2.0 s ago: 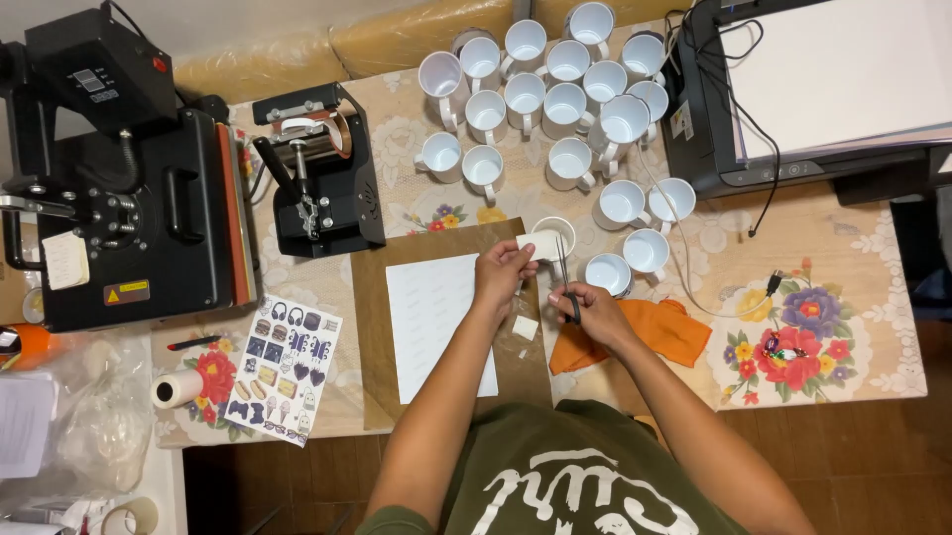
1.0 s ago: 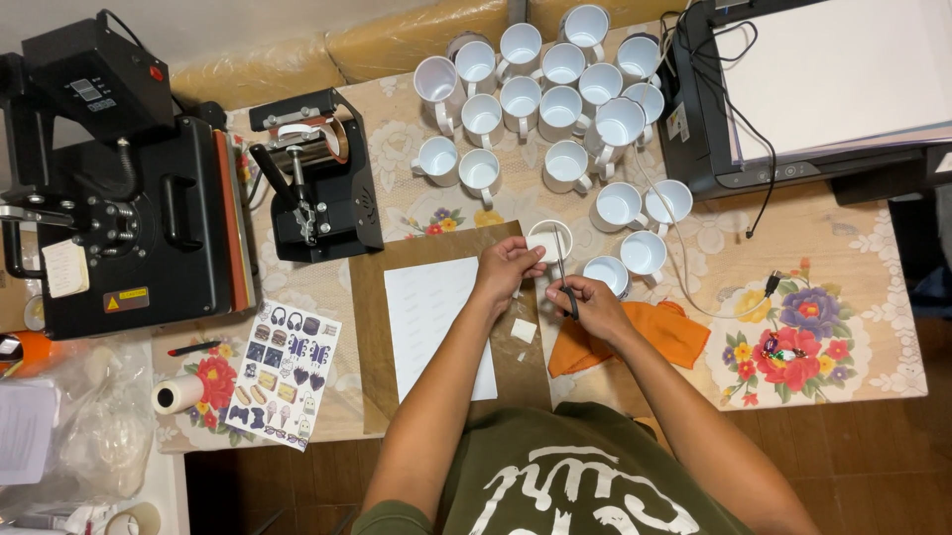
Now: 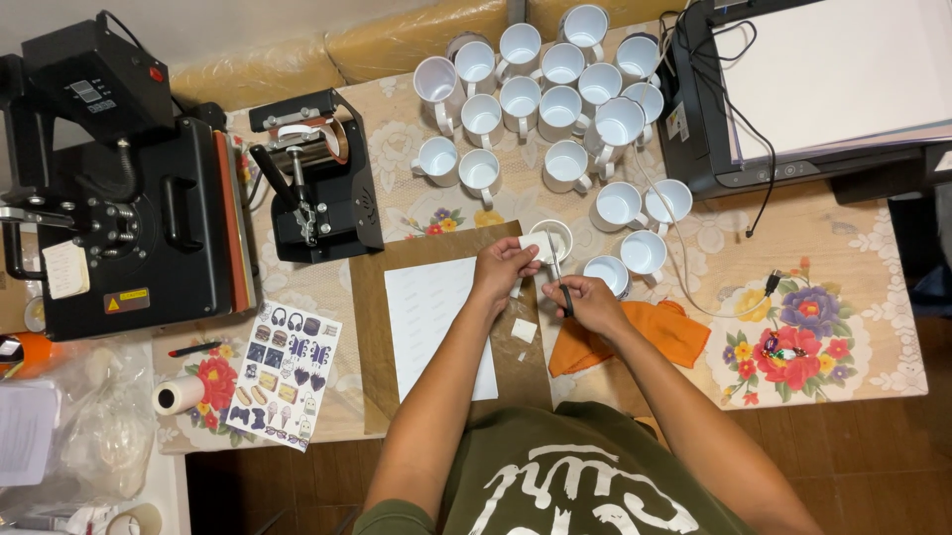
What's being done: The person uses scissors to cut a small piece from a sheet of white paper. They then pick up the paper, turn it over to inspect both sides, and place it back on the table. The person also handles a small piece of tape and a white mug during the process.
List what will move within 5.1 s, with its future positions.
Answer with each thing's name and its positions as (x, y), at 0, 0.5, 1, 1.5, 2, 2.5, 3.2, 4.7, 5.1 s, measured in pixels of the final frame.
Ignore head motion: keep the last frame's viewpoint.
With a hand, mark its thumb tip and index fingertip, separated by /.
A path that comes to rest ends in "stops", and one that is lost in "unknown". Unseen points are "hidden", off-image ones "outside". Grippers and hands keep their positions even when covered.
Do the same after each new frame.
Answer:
left hand: (535, 247)/(530, 243) (544, 251)/(537, 246) (541, 251)/(536, 246) (538, 246)/(533, 245) (545, 250)/(538, 250) (546, 249)/(537, 250) (539, 249)/(536, 251) (530, 246)/(527, 239) (501, 274)/(506, 263)

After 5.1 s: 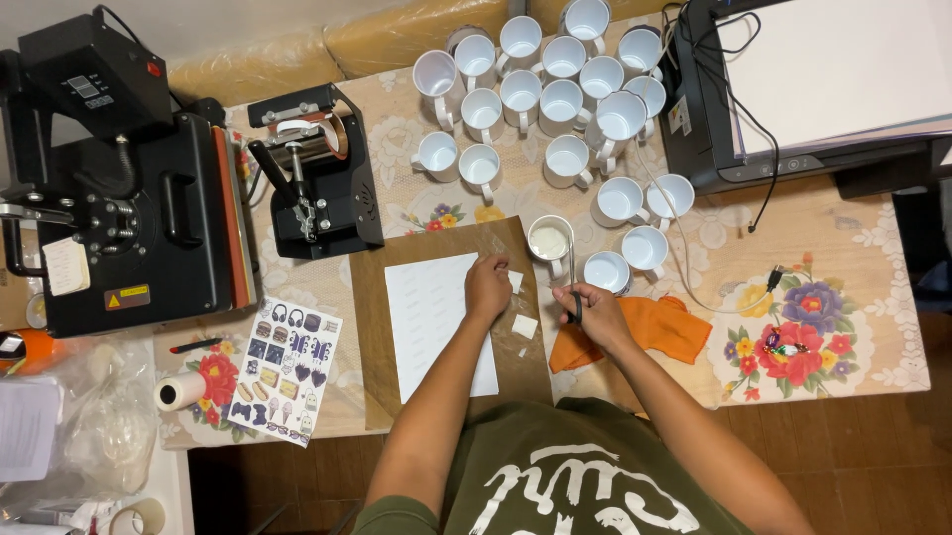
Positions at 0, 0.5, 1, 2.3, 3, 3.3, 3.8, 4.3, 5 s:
black-handled scissors: (574, 287) (569, 302) (565, 294) (568, 280) (567, 278) (564, 276) stops
small white paper piece: hidden hidden (512, 247) (543, 244) stops
left hand: (502, 270)/(507, 259) (513, 293)/(497, 268) (520, 251)/(516, 245) (552, 245)/(548, 245) (556, 248)/(551, 248) (554, 247)/(549, 246) (541, 241)/(535, 240) (532, 237)/(538, 237) (542, 236)/(541, 240)
right hand: (553, 289)/(555, 295) (551, 312)/(552, 315) (548, 308)/(547, 309) (551, 292)/(552, 291) (549, 290)/(552, 290) (547, 292)/(553, 290) (542, 285)/(547, 287) stops

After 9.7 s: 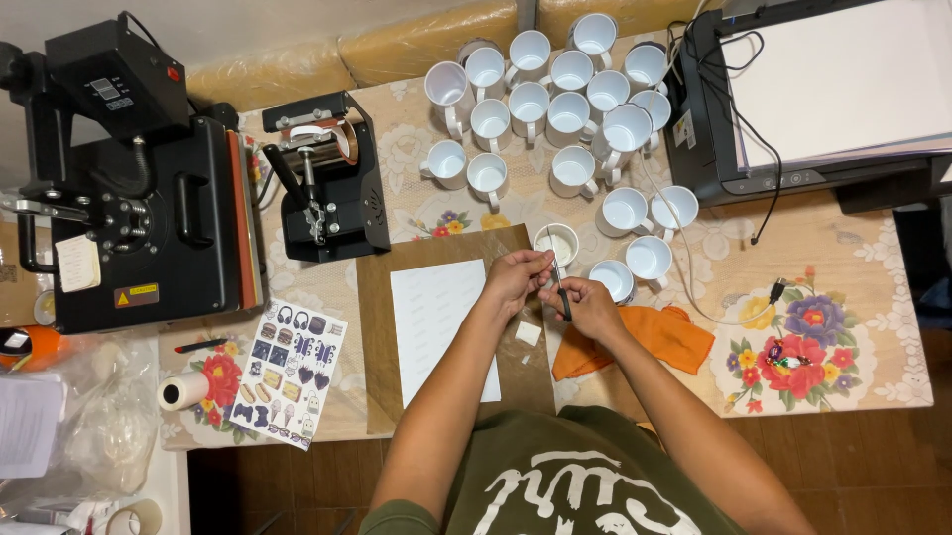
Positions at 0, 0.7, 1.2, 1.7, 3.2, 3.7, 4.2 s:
black-handled scissors: (559, 282) (574, 282) (581, 313) (578, 329) (599, 339) (577, 319) (573, 298)
small white paper square: (528, 333) (528, 333) (528, 333) (529, 333) (551, 306) (545, 280) (546, 264)
left hand: (553, 253)/(549, 256) (546, 252)/(544, 255) (544, 260)/(538, 246) (534, 332)/(528, 306) (565, 302)/(559, 300) (556, 284)/(550, 272) (557, 260)/(554, 263)
right hand: (540, 296)/(547, 296) (553, 289)/(559, 295) (562, 319)/(566, 325) (560, 336)/(563, 341) (579, 348)/(581, 351) (558, 331)/(559, 331) (556, 310)/(557, 310)

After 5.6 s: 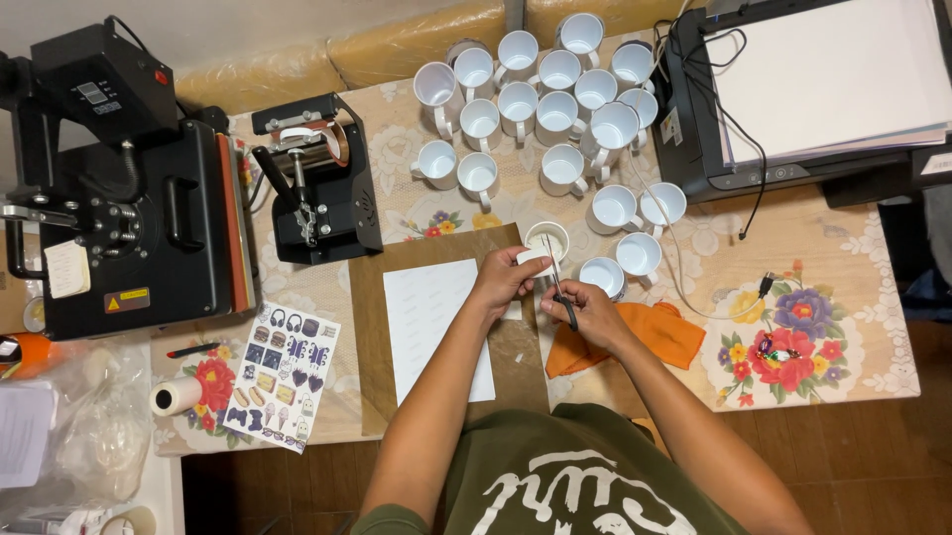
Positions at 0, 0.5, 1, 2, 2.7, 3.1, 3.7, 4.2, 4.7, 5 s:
left hand: (552, 260)/(544, 262) (552, 261)/(545, 263) (551, 262)/(544, 263) (535, 250)/(535, 249) (547, 260)/(544, 259) stops

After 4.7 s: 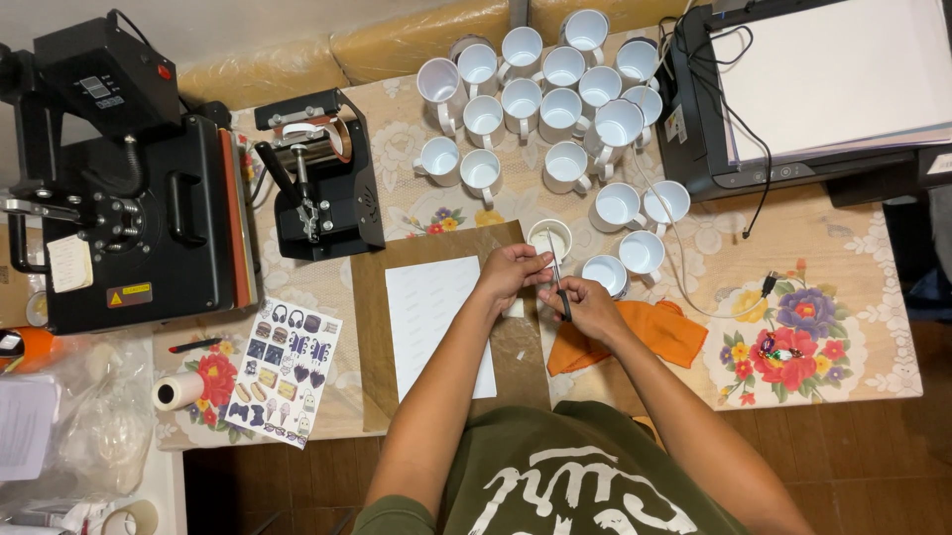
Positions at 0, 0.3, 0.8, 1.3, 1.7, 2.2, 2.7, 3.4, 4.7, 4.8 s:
black-handled scissors: (559, 282) (558, 283) (561, 283) (558, 283) (559, 283) (560, 281) (561, 288) (570, 340) (571, 355) (571, 357)
small cream-white paper square: (515, 308) (515, 308) (515, 308) (515, 308) (515, 308) (515, 308) (515, 308) (515, 308) (511, 287) (508, 276)
left hand: (551, 254)/(541, 256) (549, 254)/(538, 255) (547, 251)/(535, 252) (548, 255)/(543, 253) (549, 257)/(544, 254) (547, 253)/(543, 250) (538, 250)/(535, 246) (505, 285)/(504, 279) (520, 296)/(508, 289) (521, 283)/(507, 274)
right hand: (541, 294)/(548, 299) (540, 300)/(549, 299) (541, 290)/(548, 298) (539, 295)/(545, 300) (539, 295)/(547, 299) (541, 297)/(551, 297) (542, 297)/(549, 306) (553, 357)/(560, 350) (552, 371)/(565, 352) (552, 372)/(565, 353)

